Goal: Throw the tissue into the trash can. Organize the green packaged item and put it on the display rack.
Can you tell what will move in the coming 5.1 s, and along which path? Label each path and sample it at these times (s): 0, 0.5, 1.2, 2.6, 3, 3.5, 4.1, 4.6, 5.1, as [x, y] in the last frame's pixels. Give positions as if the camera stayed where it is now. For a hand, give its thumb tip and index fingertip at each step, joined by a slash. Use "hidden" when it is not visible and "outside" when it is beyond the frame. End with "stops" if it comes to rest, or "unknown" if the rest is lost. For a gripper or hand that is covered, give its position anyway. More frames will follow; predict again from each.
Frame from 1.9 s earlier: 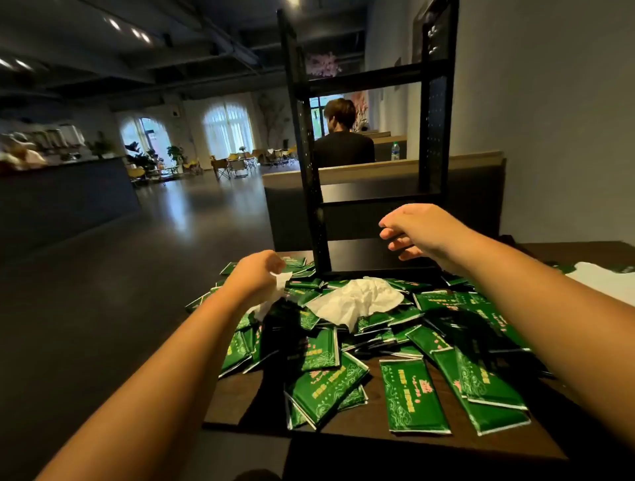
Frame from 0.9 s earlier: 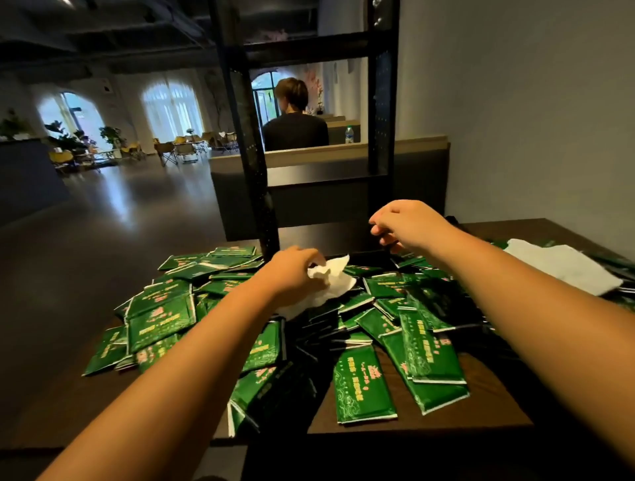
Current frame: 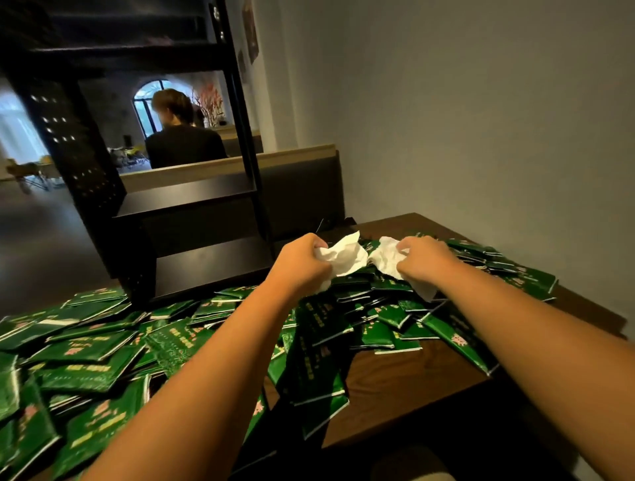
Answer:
crumpled white tissue: [342, 256] [302, 247] outside outside outside outside hidden hidden hidden
white tissue sheet: [395, 262] [339, 244] outside outside outside outside hidden hidden hidden
left hand: [325, 267]/[327, 248] [290, 267]/[291, 254] outside outside outside outside outside [166, 322]/[170, 306] [207, 326]/[206, 297]
right hand: [408, 266]/[399, 255] [351, 234]/[350, 239] outside outside outside outside outside [207, 279]/[204, 290] [234, 314]/[226, 285]

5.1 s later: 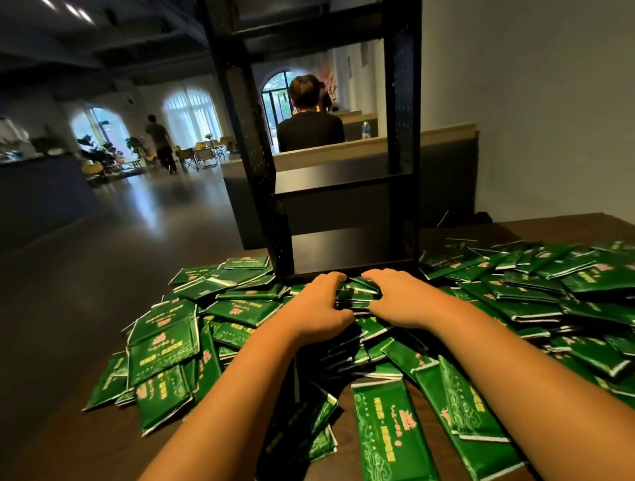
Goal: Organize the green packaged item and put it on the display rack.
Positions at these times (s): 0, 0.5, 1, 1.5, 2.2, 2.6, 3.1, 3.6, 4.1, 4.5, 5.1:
stack of green packets: [357, 294] [350, 270] [348, 264] [356, 268] [364, 275] [369, 263] [341, 210] [280, 26] outside [238, 11] [237, 12]
left hand: [348, 313]/[345, 282] [344, 281]/[346, 264] [333, 250]/[327, 238] [351, 293]/[349, 254] [354, 290]/[339, 234] [372, 311]/[334, 223] [352, 252]/[323, 183] [280, 91]/[269, 45] [250, 20]/outside [237, 19]/outside [202, 9]/[207, 10]
right hand: [372, 305]/[362, 273] [369, 262]/[358, 265] [360, 270]/[359, 238] [358, 276]/[371, 228] [360, 269]/[368, 231] [363, 251]/[374, 217] [336, 219]/[345, 198] [284, 23]/[306, 37] outside outside/[274, 11] outside/[274, 13]

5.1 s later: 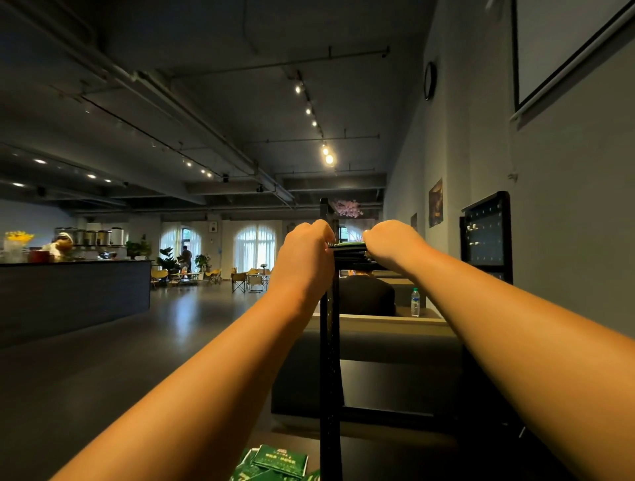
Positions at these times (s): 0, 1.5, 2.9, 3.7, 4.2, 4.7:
left hand: [323, 246]/[327, 247] outside outside outside outside outside
right hand: [376, 235]/[374, 248] outside outside outside outside outside

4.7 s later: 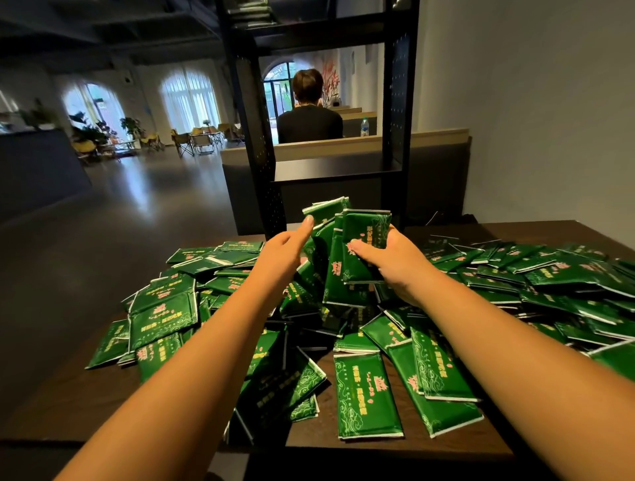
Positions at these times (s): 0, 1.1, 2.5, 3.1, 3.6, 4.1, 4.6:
stack of green packets: [344, 250] [343, 273] [337, 246] [327, 141] [318, 5] outside outside
left hand: [311, 217]/[313, 234] [330, 295]/[322, 251] [357, 286]/[327, 235] [333, 187]/[327, 144] [315, 66]/[288, 20] [313, 15]/outside [314, 10]/[295, 22]
right hand: [347, 242]/[355, 232] [343, 293]/[351, 264] [332, 246]/[336, 242] [333, 150]/[331, 149] [322, 8]/[325, 33] outside outside

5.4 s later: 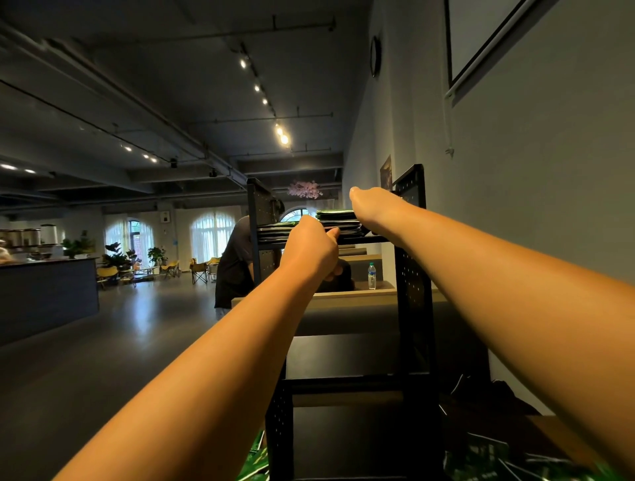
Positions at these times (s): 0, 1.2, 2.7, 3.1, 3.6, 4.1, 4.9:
left hand: [340, 228]/[329, 244] outside outside outside outside outside outside
right hand: [372, 203]/[369, 197] [363, 478]/[359, 472] outside outside outside outside outside

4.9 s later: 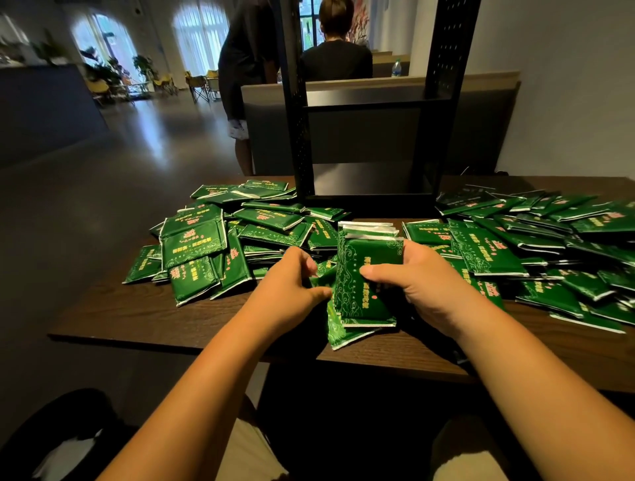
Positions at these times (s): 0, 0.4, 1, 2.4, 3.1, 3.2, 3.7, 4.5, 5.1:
stack of green packets: [368, 275] [368, 266] [364, 269] outside outside outside outside outside outside
left hand: [330, 289]/[313, 271] [328, 242]/[327, 226] [353, 298]/[355, 242] outside outside outside outside outside outside
right hand: [365, 276]/[370, 261] [365, 274]/[362, 244] [366, 287]/[363, 251] outside outside outside outside outside outside

